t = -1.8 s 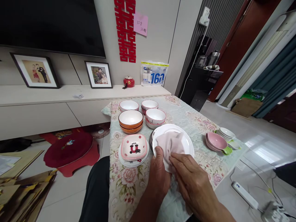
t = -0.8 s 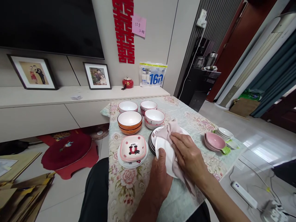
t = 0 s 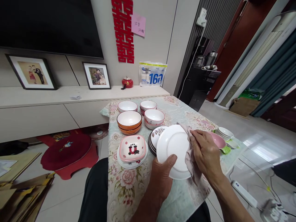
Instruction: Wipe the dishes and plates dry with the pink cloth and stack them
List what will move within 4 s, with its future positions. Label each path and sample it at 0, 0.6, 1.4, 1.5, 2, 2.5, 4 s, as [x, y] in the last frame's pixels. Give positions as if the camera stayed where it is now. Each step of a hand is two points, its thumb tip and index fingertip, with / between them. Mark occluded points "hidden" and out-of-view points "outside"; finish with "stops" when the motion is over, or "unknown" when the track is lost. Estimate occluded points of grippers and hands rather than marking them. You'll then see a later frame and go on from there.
pink cloth: [191, 157] [162, 136] [185, 132] [178, 130] [161, 145] [175, 139] [203, 211]
plain white plate: [175, 152] [178, 162] [175, 153] [174, 153] [178, 147] [176, 155] [205, 172]
left hand: [177, 154]/[173, 142] [182, 157]/[177, 148] [175, 153]/[172, 141] [176, 153]/[172, 141] [156, 150]/[167, 139] [165, 148]/[168, 141] [192, 180]/[208, 175]
right hand: [192, 138]/[188, 131] [170, 139]/[164, 136] [188, 136]/[185, 130] [181, 135]/[176, 128] [169, 162]/[159, 160] [188, 150]/[181, 147] [237, 165]/[217, 172]

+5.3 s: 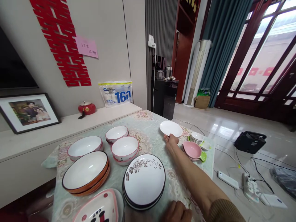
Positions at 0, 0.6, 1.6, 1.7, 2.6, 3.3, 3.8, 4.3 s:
plain white plate: hidden [175, 130] hidden hidden [169, 145] stops
dark-rimmed floral plate: [144, 179] [144, 179] [144, 179] [144, 179] [148, 174] [152, 177] [159, 167] [156, 174]

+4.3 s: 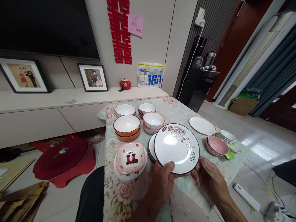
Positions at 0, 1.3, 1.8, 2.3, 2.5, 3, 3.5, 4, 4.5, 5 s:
pink cloth: [185, 204] [167, 156] [181, 144] [170, 150] [169, 157] [188, 152] [191, 149] [179, 146] [179, 144] [168, 171]
dark-rimmed floral plate: [177, 149] hidden [184, 161] [186, 161] [188, 163] [176, 152] [179, 156] [182, 163] [174, 155] [174, 148]
right hand: [200, 159]/[196, 173] [178, 152]/[171, 147] [186, 138]/[182, 130] [179, 143]/[171, 133] [176, 145]/[166, 138] [191, 142]/[197, 152] [188, 140]/[188, 142] [178, 140]/[175, 139] [184, 137]/[183, 131] [169, 161]/[160, 164]

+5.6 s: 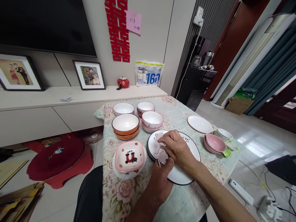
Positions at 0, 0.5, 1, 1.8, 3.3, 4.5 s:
pink cloth: [161, 153] [179, 143] [160, 148] [182, 138] [190, 168] [184, 167]
dark-rimmed floral plate: [182, 159] [173, 155] [175, 150] [177, 157] [173, 153] [169, 151]
left hand: [174, 157]/[169, 144] [171, 155]/[165, 144] [165, 154]/[169, 146] [168, 151]/[169, 146] [166, 151]/[163, 144] [163, 150]/[156, 143]
right hand: [163, 144]/[158, 143] [186, 138]/[181, 131] [165, 151]/[160, 150] [187, 133]/[181, 131] [188, 153]/[186, 153] [183, 152]/[181, 150]

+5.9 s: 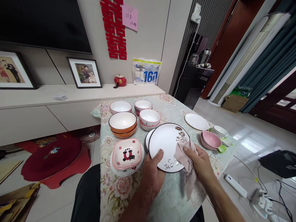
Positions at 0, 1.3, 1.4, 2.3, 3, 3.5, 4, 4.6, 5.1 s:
pink cloth: [186, 163] [171, 140] [159, 146] [167, 173] [167, 176] [175, 148] [160, 177] [167, 165] [193, 164]
dark-rimmed floral plate: [169, 147] [169, 154] [175, 151] [175, 148] [175, 148] [172, 154] [170, 151] [167, 146] [177, 136]
left hand: [164, 148]/[161, 141] [164, 148]/[165, 141] [161, 146]/[167, 142] [154, 144]/[169, 143] [152, 144]/[167, 141] [157, 144]/[166, 139] unknown
right hand: [184, 147]/[182, 146] [169, 145]/[171, 131] [164, 149]/[159, 138] [162, 158]/[158, 161] [161, 157]/[158, 159] [177, 139]/[171, 137] [165, 172]/[157, 162] [176, 163]/[166, 157] [188, 152]/[186, 145]

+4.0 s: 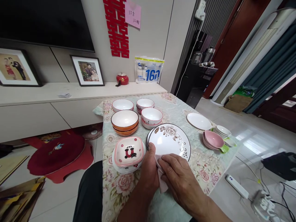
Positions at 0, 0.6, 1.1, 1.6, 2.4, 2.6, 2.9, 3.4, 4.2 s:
pink cloth: [161, 176] [168, 164] [195, 163] [198, 161] [172, 138] [161, 154] [186, 152] [178, 140] [174, 135]
dark-rimmed floral plate: [172, 149] [169, 145] [179, 135] [171, 146] [177, 152] [179, 153] [169, 150] [170, 150] [171, 153]
right hand: [167, 171]/[158, 161] [178, 162]/[167, 156] [190, 151]/[188, 144] [186, 145]/[183, 139] [155, 158]/[147, 159] [161, 146]/[153, 141] [185, 131]/[179, 125] [178, 145]/[171, 138] [176, 139]/[171, 139]

